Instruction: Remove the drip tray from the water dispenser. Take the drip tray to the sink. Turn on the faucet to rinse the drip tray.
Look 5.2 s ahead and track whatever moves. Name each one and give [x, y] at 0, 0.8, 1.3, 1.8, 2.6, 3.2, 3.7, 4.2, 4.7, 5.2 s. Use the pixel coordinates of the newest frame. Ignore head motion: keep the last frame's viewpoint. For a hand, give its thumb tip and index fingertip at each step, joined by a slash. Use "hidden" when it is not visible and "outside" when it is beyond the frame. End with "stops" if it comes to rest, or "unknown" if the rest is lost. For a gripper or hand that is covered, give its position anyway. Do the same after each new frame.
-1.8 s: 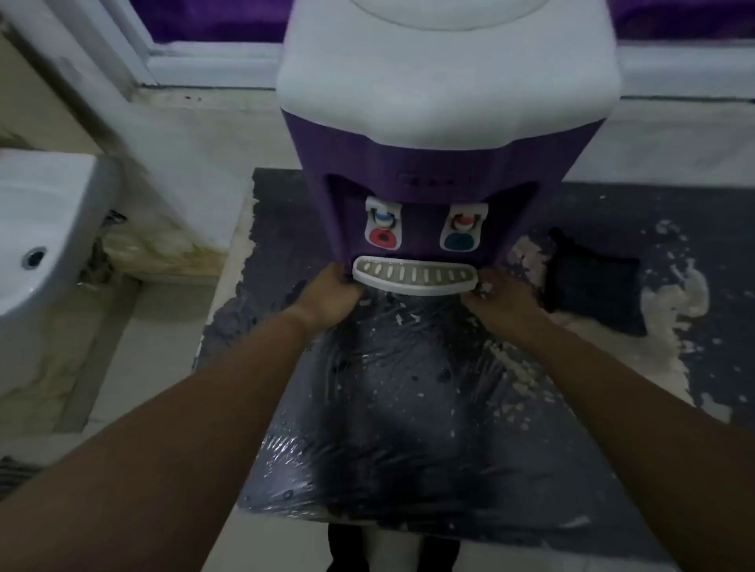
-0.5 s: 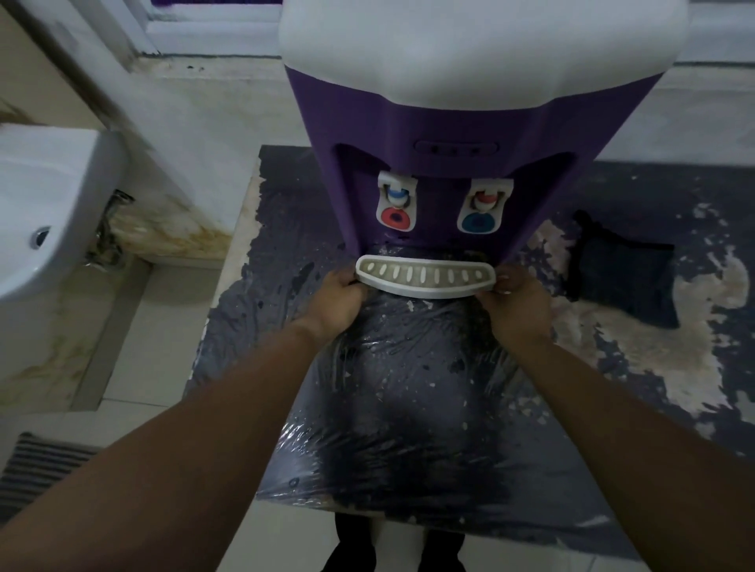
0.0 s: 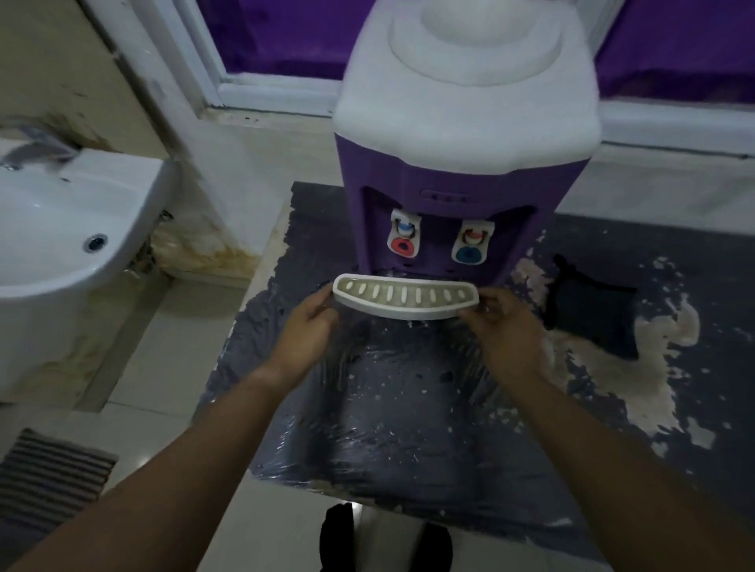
white slotted drip tray: [406, 296] [99, 240] outside outside outside [35, 210] [36, 203] [23, 205] [64, 197] [71, 200]
left hand: [336, 318]/[356, 283] outside outside outside outside outside/[1, 206] outside/[5, 198] outside outside outside
right hand: [463, 309]/[469, 294] [221, 260]/[238, 225] outside outside [17, 209]/[30, 185] [61, 215]/[91, 208] [71, 188]/[78, 219] [31, 204]/[64, 223] [68, 211]/[85, 196] [80, 211]/[93, 194]

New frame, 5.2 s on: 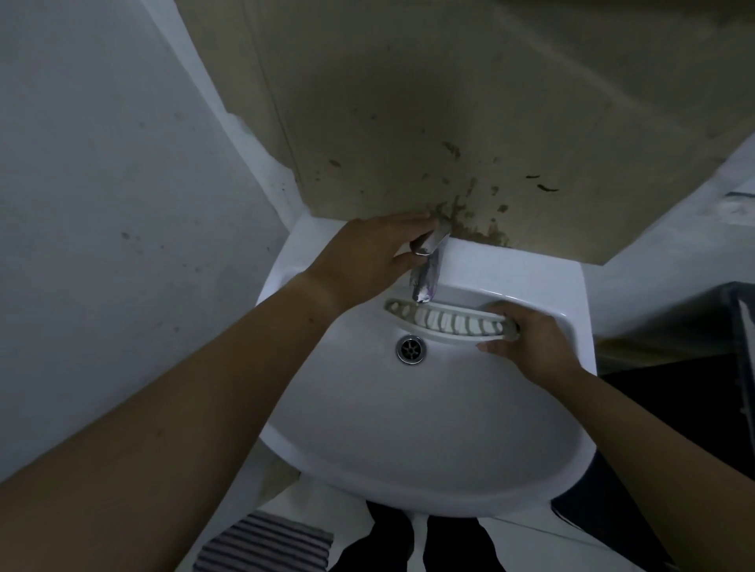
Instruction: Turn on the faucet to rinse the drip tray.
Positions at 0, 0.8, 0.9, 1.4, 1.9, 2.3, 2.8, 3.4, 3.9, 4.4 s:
white slotted drip tray: [451, 322] [458, 333] [459, 333] [434, 339] [453, 331] [454, 337] [448, 331] [443, 325] [432, 325] [420, 329]
left hand: [423, 250]/[434, 214] [400, 311]/[408, 316] [403, 310]/[408, 317] [401, 321]/[410, 324] [402, 324]/[415, 321] [398, 319]/[407, 323] [401, 315]/[418, 322] [401, 322]/[412, 320] [400, 319]/[405, 319] [395, 327]/[403, 322]
right hand: [483, 348]/[484, 316] [493, 363]/[492, 333] [494, 365]/[495, 334] [418, 358]/[411, 317] [417, 343]/[394, 314] [411, 352]/[403, 318] [412, 353]/[393, 320] [413, 344]/[397, 325] [410, 338]/[402, 321] [420, 354]/[424, 331]

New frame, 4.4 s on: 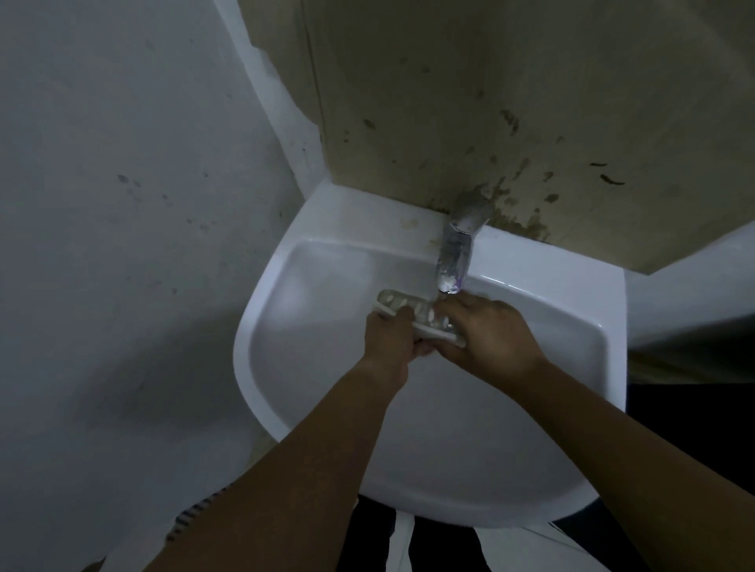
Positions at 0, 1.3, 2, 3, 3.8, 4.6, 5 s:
white slotted drip tray: [439, 321] [419, 314] [410, 312] [395, 311] [397, 308] [439, 318] [436, 316]
left hand: [411, 315]/[421, 311] [397, 313]/[399, 305] [389, 310]/[386, 304] [372, 310]/[374, 299] [370, 300]/[383, 297] [424, 317]/[426, 311] [426, 307]/[431, 308]
right hand: [437, 348]/[443, 323] [441, 343]/[444, 320] [445, 340]/[442, 318] [439, 333]/[435, 320] [441, 333]/[447, 312] [472, 359]/[463, 322] [470, 352]/[456, 309]

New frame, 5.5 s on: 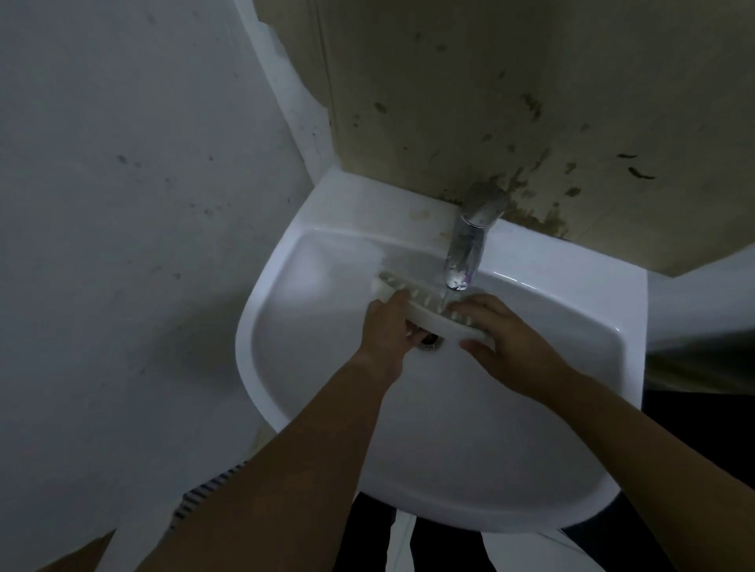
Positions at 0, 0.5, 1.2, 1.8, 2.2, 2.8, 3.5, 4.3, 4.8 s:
white slotted drip tray: [434, 311] [425, 305] [404, 299] [445, 305] [461, 310] [415, 304] [438, 305] [404, 301] [450, 303]
left hand: [407, 293]/[410, 296] [378, 290]/[379, 293] [399, 293]/[355, 293] [378, 292]/[381, 304] [416, 295]/[397, 294] [399, 305]/[365, 296] [401, 305]/[382, 292] [364, 301]/[347, 298] [392, 285]/[376, 272]
right hand: [464, 344]/[450, 309] [465, 314]/[472, 301] [470, 284]/[466, 295] [507, 299]/[504, 300] [494, 301]/[520, 310] [435, 307]/[468, 303] [477, 315]/[493, 308] [458, 305]/[448, 296] [480, 291]/[485, 301]

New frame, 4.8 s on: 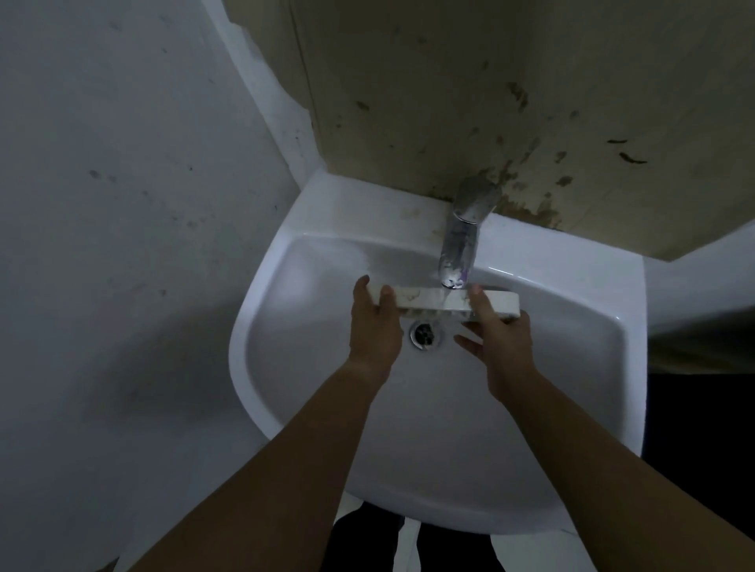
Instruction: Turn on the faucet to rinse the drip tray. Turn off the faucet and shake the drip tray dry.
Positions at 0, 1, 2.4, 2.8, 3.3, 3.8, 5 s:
white slotted drip tray: [446, 302] [485, 320] [408, 308] [465, 313] [405, 304] [377, 289] [396, 325]
chrome faucet lever: [475, 200] [475, 200] [475, 200] [475, 200] [475, 200] [463, 214] [467, 213]
left hand: [386, 287]/[368, 275] [431, 299]/[430, 300] [372, 297]/[374, 292] [414, 289]/[407, 278] [354, 264]/[352, 278] [319, 269]/[322, 267] [320, 313]/[322, 297]
right hand: [476, 287]/[482, 297] [512, 306]/[510, 302] [448, 315]/[458, 318] [514, 311]/[522, 309] [461, 296]/[473, 309] [489, 271]/[471, 195] [451, 358]/[469, 336]

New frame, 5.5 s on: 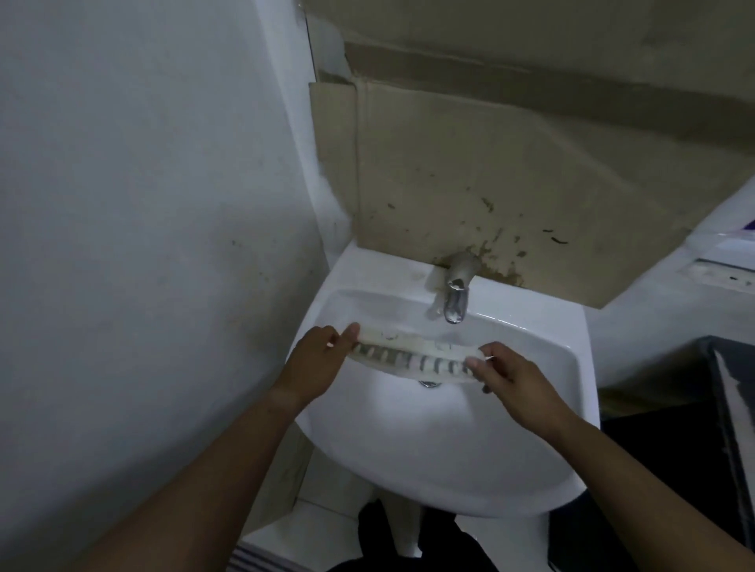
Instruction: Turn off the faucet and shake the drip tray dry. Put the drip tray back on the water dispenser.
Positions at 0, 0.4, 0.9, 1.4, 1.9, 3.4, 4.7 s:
white slotted drip tray: [415, 357] [418, 353] [426, 348] [418, 361] [448, 346] outside outside
left hand: [354, 325]/[346, 354] [354, 320]/[342, 349] [361, 350]/[360, 330] [352, 311]/[345, 345] [375, 318]/[375, 322] outside outside
right hand: [469, 361]/[476, 365] [482, 329]/[486, 364] [475, 385]/[481, 347] [485, 345]/[482, 375] [524, 342]/[512, 359] outside outside

